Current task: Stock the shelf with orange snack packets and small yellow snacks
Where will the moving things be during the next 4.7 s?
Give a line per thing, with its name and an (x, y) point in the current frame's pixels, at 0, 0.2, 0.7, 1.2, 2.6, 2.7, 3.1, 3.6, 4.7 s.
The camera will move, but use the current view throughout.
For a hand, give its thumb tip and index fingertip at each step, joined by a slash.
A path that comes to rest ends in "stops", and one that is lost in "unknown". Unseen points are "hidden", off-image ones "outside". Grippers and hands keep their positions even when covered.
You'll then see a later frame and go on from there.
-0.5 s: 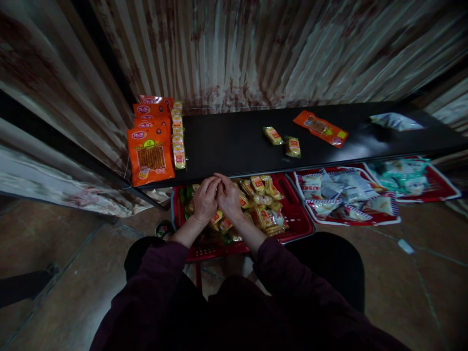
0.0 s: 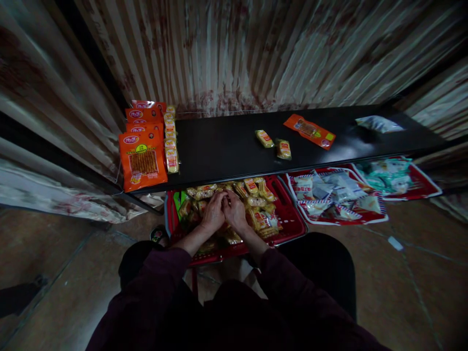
small yellow snack pack with red label: hidden hidden hidden (228, 199) (216, 190) (215, 188) (211, 187) (208, 185) (205, 185)
left hand: (222, 204)/(229, 195) (225, 207)/(231, 196) (231, 214)/(229, 199) (226, 208)/(229, 196) (210, 196)/(213, 184) (208, 196)/(210, 183) (205, 194)/(206, 186) (203, 194)/(203, 187) (208, 190)/(205, 187)
right hand: (226, 197)/(222, 189) (229, 199)/(225, 190) (232, 204)/(230, 195) (232, 202)/(232, 194) (223, 192)/(220, 181) (222, 190)/(219, 181) (216, 189)/(218, 178) (213, 188)/(214, 177) (213, 189)/(208, 180)

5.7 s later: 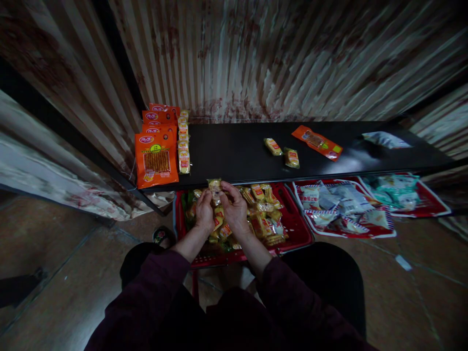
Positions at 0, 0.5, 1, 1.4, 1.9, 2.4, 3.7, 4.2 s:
left hand: (210, 191)/(211, 190) (209, 190)/(212, 190) (213, 195)/(212, 191) (213, 196)/(210, 190) (216, 193)/(212, 191) (220, 194)/(216, 193) (220, 193)/(217, 192) (213, 185)/(210, 185)
right hand: (222, 192)/(219, 184) (220, 194)/(216, 186) (224, 196)/(215, 189) (219, 198)/(213, 191) (224, 199)/(219, 187) (229, 202)/(221, 191) (229, 198)/(228, 188) (228, 198)/(224, 191)

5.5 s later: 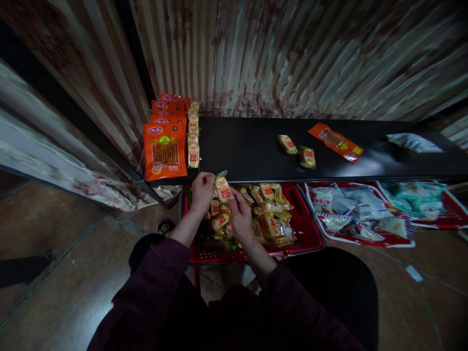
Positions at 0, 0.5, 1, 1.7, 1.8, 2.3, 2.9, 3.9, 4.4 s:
small yellow snack pack with red label: (223, 189) (216, 183) (207, 169) (197, 159) (196, 159) stops
left hand: (211, 176)/(213, 178) (203, 175)/(205, 172) (199, 174)/(200, 171) (191, 168)/(192, 162) (190, 169)/(192, 161) (187, 169)/(190, 159) (189, 168)/(190, 159) (189, 167)/(188, 157) (190, 166)/(188, 153)
right hand: (230, 196)/(226, 189) (221, 190)/(219, 184) (211, 178)/(210, 173) (200, 169)/(200, 164) (200, 169)/(200, 164) (198, 169)/(199, 162) (198, 169)/(198, 162) (198, 168)/(199, 157) (198, 169)/(200, 154)

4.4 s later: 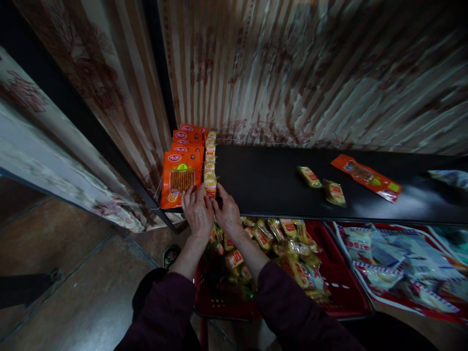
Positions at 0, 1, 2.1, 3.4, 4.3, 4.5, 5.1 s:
left hand: (205, 197)/(204, 184) (204, 192)/(204, 180) (205, 190)/(203, 179) (205, 187)/(204, 176) (205, 188)/(204, 177) stops

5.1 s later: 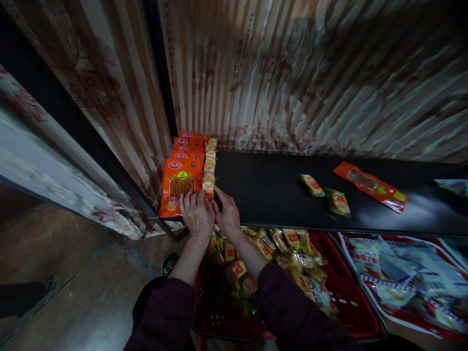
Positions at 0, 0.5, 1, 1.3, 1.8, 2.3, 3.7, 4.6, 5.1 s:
left hand: (205, 200)/(204, 190) (206, 200)/(204, 189) (206, 199)/(205, 189) (206, 199)/(205, 188) (206, 199)/(203, 188) (207, 199)/(205, 188) (235, 250)/(244, 247) (232, 276)/(235, 263) (235, 269)/(233, 267)
right hand: (215, 202)/(213, 188) (215, 203)/(216, 187) (214, 203)/(215, 189) (215, 203)/(215, 188) (215, 203)/(216, 190) (216, 204)/(216, 190) (239, 252)/(236, 237) (246, 272)/(242, 254) (247, 269)/(238, 255)

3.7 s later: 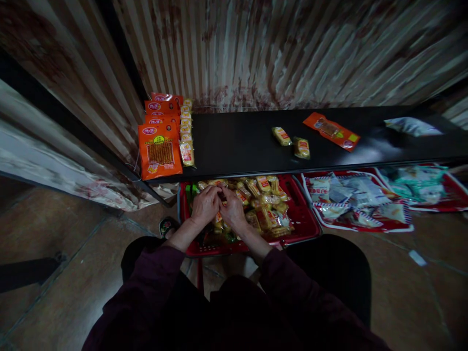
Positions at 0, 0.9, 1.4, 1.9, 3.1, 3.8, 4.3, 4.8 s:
small yellow snack pack with red label: hidden hidden (220, 209) (217, 214) (218, 217) (218, 219) (221, 212) (223, 206)
left hand: (214, 196)/(222, 193) (216, 219)/(219, 210) (219, 214)/(217, 213) (214, 212)/(218, 213) (216, 210)/(221, 209) unknown
right hand: (218, 198)/(216, 187) (228, 214)/(224, 203) (228, 212)/(221, 204) (227, 209)/(220, 203) (224, 206)/(219, 201) (224, 207)/(221, 209) (229, 203)/(227, 205) (234, 203)/(230, 204)

